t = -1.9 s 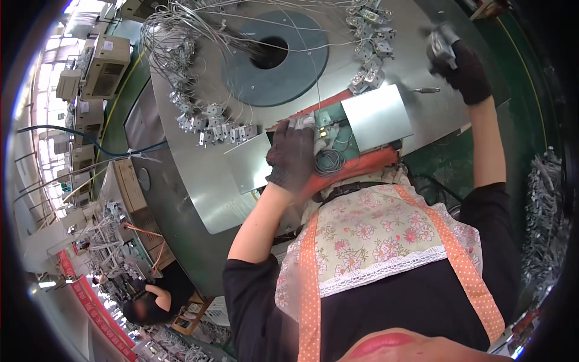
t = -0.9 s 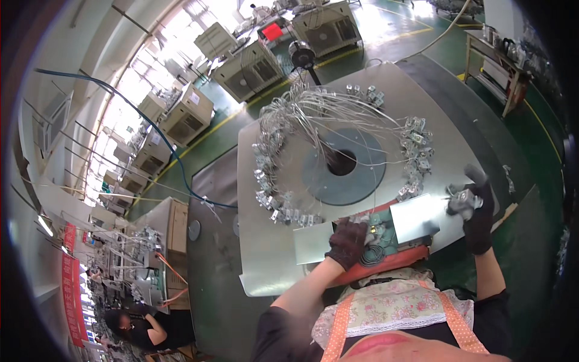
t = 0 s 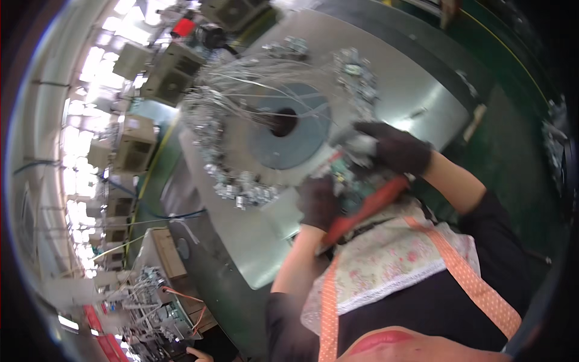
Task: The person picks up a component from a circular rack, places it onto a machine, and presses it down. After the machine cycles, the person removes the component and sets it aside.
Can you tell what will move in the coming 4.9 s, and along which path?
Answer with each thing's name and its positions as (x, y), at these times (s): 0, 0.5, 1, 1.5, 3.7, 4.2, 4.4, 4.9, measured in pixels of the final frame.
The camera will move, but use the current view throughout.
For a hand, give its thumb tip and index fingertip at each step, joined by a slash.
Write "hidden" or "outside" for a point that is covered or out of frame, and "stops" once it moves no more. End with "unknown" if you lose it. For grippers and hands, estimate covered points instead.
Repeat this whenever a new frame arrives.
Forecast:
metal thermostat with capillary tube: (320, 173) (323, 172) (324, 172) hidden (280, 190) stops
metal thermostat with capillary tube: (358, 148) (340, 146) (353, 138) (337, 182) (315, 174) (316, 170) (322, 167) (324, 169)
metal thermostat with capillary tube: hidden hidden hidden hidden (361, 115) (367, 95) (378, 89) (409, 76)
left hand: (338, 187)/(333, 181) (335, 186)/(332, 176) (336, 184)/(332, 173) (309, 171)/(301, 161) (342, 188)/(326, 173) stops
right hand: (358, 144)/(341, 140) (360, 145)/(327, 128) (362, 149)/(344, 131) (351, 184)/(334, 176) (373, 113)/(359, 97) (368, 122)/(366, 113) (391, 111)/(380, 100) (405, 77)/(399, 59)

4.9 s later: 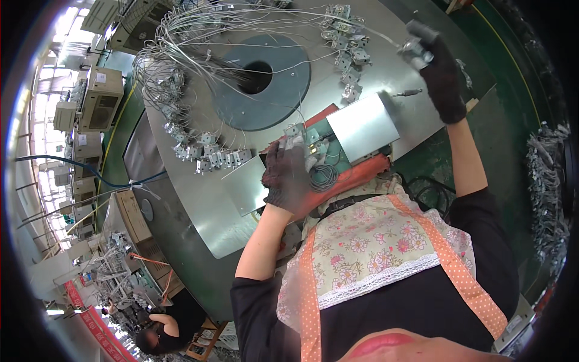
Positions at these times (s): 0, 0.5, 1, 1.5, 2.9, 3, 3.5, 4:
metal thermostat with capillary tube: (414, 52) (448, 79) (325, 101) (335, 102) (321, 120) (320, 117) (326, 110) (319, 120)
right hand: (411, 53)/(409, 32) (494, 93)/(440, 49) (339, 92)/(310, 87) (339, 116)/(318, 87) (325, 139)/(303, 97) (322, 137)/(303, 99) (329, 130)/(312, 90) (328, 144)/(307, 98)

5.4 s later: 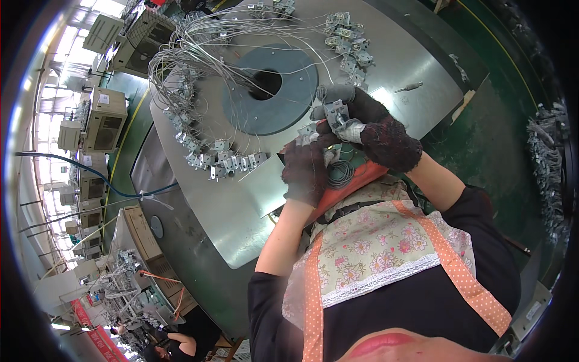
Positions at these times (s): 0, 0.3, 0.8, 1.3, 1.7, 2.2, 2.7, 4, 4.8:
metal thermostat with capillary tube: (308, 133) (308, 134) (308, 133) (323, 139) (315, 120) hidden hidden (255, 158) (255, 158)
metal thermostat with capillary tube: (337, 115) (335, 116) (333, 117) (372, 98) (343, 113) (329, 141) hidden (310, 141) (307, 141)
metal thermostat with capillary tube: hidden hidden hidden hidden hidden hidden hidden (363, 61) (411, 91)
left hand: (320, 152)/(324, 138) (320, 150)/(325, 140) (322, 153)/(325, 139) (334, 141)/(319, 126) (318, 119)/(317, 110) (265, 148)/(259, 143) (260, 143)/(247, 136) (327, 155)/(313, 137) (328, 156)/(312, 134)
right hand: (344, 132)/(322, 94) (341, 133)/(322, 96) (339, 135)/(319, 99) (384, 112)/(361, 83) (350, 132)/(337, 96) (337, 146)/(324, 130) (329, 146)/(319, 140) (367, 79)/(358, 64) (406, 81)/(392, 68)

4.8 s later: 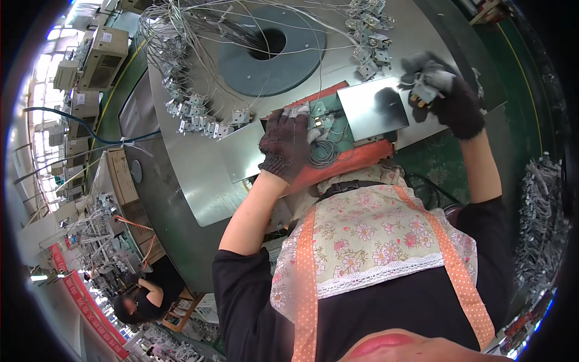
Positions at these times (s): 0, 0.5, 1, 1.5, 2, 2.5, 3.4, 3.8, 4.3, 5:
metal thermostat with capillary tube: (298, 111) (298, 111) (296, 111) (302, 109) (293, 102) hidden hidden hidden hidden (254, 112)
metal thermostat with capillary tube: (423, 91) (388, 93) (352, 87) (362, 94) (353, 86) (308, 121) hidden hidden hidden (302, 108)
metal thermostat with capillary tube: hidden hidden hidden hidden hidden hidden hidden (386, 28) (420, 35) (396, 83)
left hand: (317, 131)/(305, 105) (316, 130)/(304, 109) (314, 131)/(306, 111) (308, 129)/(307, 112) (302, 112)/(296, 96) (261, 106)/(254, 99) (317, 126)/(314, 123) (322, 119)/(316, 116) (318, 118)/(314, 114) (315, 130)/(306, 109)
right hand: (422, 79)/(411, 61) (403, 79)/(370, 71) (360, 104)/(334, 62) (366, 112)/(353, 87) (360, 114)/(347, 73) (317, 126)/(309, 120) (377, 78)/(368, 57) (393, 38)/(388, 29) (418, 45)/(409, 36) (423, 67)/(378, 58)

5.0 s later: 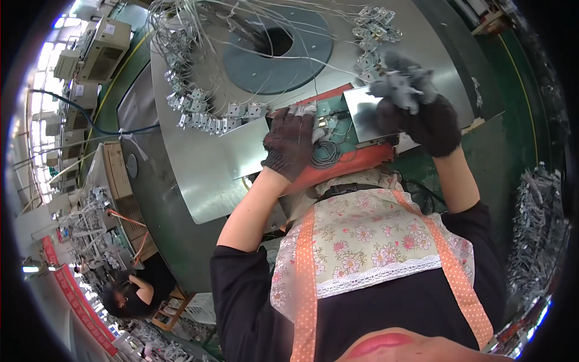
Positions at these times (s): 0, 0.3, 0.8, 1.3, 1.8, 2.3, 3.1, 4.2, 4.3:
metal thermostat with capillary tube: (306, 109) (304, 111) (304, 110) (305, 110) (312, 119) hidden hidden (247, 116) (247, 116)
metal thermostat with capillary tube: (403, 88) (350, 84) (350, 94) (348, 96) (379, 89) (318, 121) (307, 118) (305, 112) (305, 111)
left hand: (317, 130)/(310, 110) (317, 130)/(310, 112) (319, 132)/(312, 108) (315, 128)/(310, 111) (319, 127)/(315, 106) (260, 98)/(254, 89) (293, 127)/(286, 109) (312, 129)/(308, 110) (312, 129)/(309, 110)
right hand: (429, 74)/(385, 63) (356, 73)/(332, 66) (364, 99)/(335, 73) (368, 107)/(335, 75) (388, 102)/(369, 77) (328, 129)/(317, 113) (319, 132)/(309, 108) (383, 63)/(380, 46) (385, 64)/(382, 47)

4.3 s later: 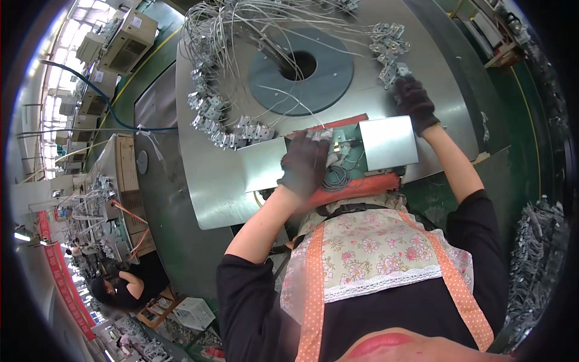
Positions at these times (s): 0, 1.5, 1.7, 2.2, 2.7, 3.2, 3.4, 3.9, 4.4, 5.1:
metal thermostat with capillary tube: (321, 135) (318, 133) (318, 134) (324, 134) hidden hidden hidden (278, 129) stops
metal thermostat with capillary tube: (403, 71) (381, 108) (381, 112) (367, 146) (363, 129) (324, 149) (323, 145) (321, 137) stops
metal thermostat with capillary tube: hidden hidden hidden hidden hidden hidden hidden hidden (395, 90) (457, 158)
left hand: (326, 153)/(325, 134) (333, 155)/(325, 132) (332, 154)/(326, 133) (333, 152)/(331, 144) (321, 125)/(323, 109) (278, 129)/(275, 123) (287, 127)/(283, 119) (334, 159)/(330, 141) (328, 156)/(326, 135) (330, 156)/(324, 136)
right hand: (400, 96)/(398, 80) (393, 114)/(371, 89) (393, 126)/(373, 94) (371, 158)/(367, 135) (369, 143)/(362, 125) (337, 150)/(330, 143) (337, 152)/(327, 136) (349, 150)/(339, 132) (405, 104)/(401, 84) (462, 115)/(428, 96)

